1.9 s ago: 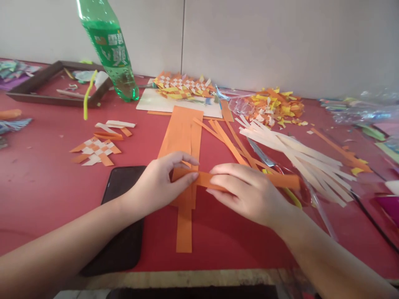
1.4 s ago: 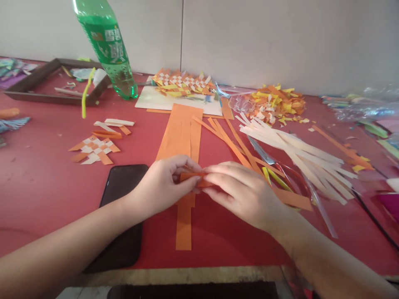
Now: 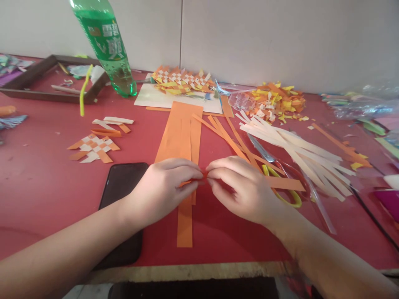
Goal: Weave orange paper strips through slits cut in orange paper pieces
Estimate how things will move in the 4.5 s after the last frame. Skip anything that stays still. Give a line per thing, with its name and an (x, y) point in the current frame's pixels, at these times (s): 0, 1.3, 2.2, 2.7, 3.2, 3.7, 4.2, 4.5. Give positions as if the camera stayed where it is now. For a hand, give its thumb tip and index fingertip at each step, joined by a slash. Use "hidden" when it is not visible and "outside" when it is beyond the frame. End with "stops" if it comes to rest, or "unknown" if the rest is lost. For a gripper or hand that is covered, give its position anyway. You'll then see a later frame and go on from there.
long orange paper strip: (246, 180) (249, 173) (255, 167) (258, 164) (260, 162) (260, 161) (261, 157) (256, 160)
left hand: (199, 180)/(203, 180) (204, 176)/(200, 162) (207, 174)/(199, 155) (207, 173)/(203, 172) (208, 172)/(203, 173) (206, 171)/(205, 172) (199, 168)/(194, 174) (207, 175)/(204, 166)
right hand: (215, 177)/(208, 179) (209, 177)/(213, 173) (213, 173)/(216, 166) (215, 172)/(214, 168) (214, 171)/(215, 174) (213, 170)/(213, 173) (218, 163)/(220, 171) (213, 169)/(215, 175)

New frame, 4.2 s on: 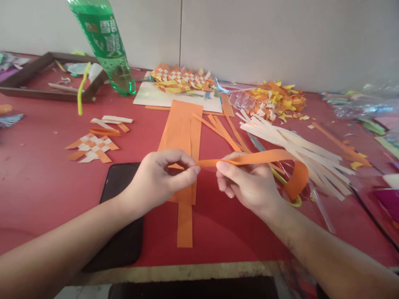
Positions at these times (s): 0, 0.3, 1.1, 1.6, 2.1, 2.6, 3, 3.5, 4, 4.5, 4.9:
long orange paper strip: (262, 157) (256, 160) (255, 150) (250, 155) (255, 151) (251, 143) (245, 147) (241, 146) (242, 146) (243, 151) (224, 157)
left hand: (199, 168)/(194, 174) (207, 175)/(203, 166) (206, 171)/(199, 174) (205, 184)/(206, 182) (208, 182)/(209, 184) (206, 182)/(206, 184) (210, 182)/(207, 191) (208, 180)/(200, 191) (210, 184)/(201, 198) (212, 183)/(207, 197) (211, 184)/(203, 198)
right hand: (218, 162)/(220, 171) (213, 169)/(215, 174) (217, 165)/(221, 174) (211, 174)/(212, 177) (212, 169)/(218, 180) (217, 166)/(222, 172) (212, 169)/(214, 178) (219, 163)/(226, 176) (210, 173)/(216, 180) (209, 179)/(211, 183) (215, 167)/(223, 175)

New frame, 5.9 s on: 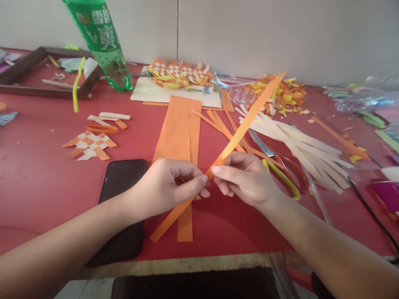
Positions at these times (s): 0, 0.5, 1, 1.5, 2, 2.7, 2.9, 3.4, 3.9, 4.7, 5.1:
long orange paper strip: (219, 161) (214, 164) (206, 178) (207, 176) (195, 194) (193, 201) (183, 209) (178, 214) (172, 219) (163, 220) (162, 220)
right hand: (211, 168)/(222, 176) (212, 164)/(220, 171) (208, 172)/(216, 177) (209, 170)/(218, 176) (207, 173)/(216, 177) (209, 173)/(220, 180) (208, 174)/(212, 178) (208, 173)/(214, 179) (207, 177)/(215, 184) (206, 177)/(211, 179) (205, 181)/(211, 181)

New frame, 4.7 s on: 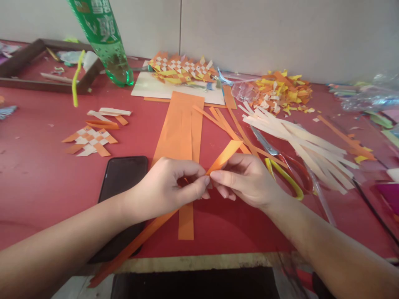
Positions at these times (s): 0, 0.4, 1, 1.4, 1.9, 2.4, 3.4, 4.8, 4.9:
long orange paper strip: (165, 218) (164, 218) (163, 218) (170, 220) (167, 219) (195, 190) (233, 228) (238, 232) (239, 228)
left hand: (208, 181)/(208, 194) (208, 181)/(206, 194) (208, 183)/(205, 196) (212, 185)/(208, 197) (209, 184)/(206, 200) (197, 146)/(191, 159) (211, 176)/(201, 173) (212, 181)/(209, 183) (211, 174)/(207, 176)
right hand: (209, 175)/(214, 177) (208, 179)/(214, 179) (209, 176)/(214, 180) (211, 175)/(220, 180) (222, 164)/(235, 168) (244, 134)/(253, 146) (211, 176)/(217, 181) (211, 174)/(217, 177) (213, 175)/(218, 177)

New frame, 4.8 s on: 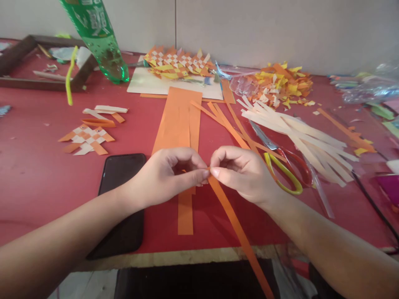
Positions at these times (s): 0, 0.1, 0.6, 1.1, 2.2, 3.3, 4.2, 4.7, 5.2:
long orange paper strip: (236, 226) (237, 222) (223, 192) (198, 157) (138, 118) (239, 186) (251, 207) (239, 222) (226, 235)
left hand: (210, 176)/(207, 178) (209, 169)/(205, 171) (209, 163)/(196, 159) (186, 134)/(172, 144) (146, 111)/(141, 123) (199, 152)/(189, 128) (204, 164)/(206, 164) (199, 147)/(198, 156) (211, 172)/(204, 175)
right hand: (209, 170)/(215, 173) (211, 170)/(216, 172) (212, 171)/(217, 172) (210, 170)/(215, 171) (223, 162)/(227, 163) (218, 161)/(227, 172) (209, 168)/(206, 182) (208, 161)/(215, 165) (205, 163)/(209, 167)

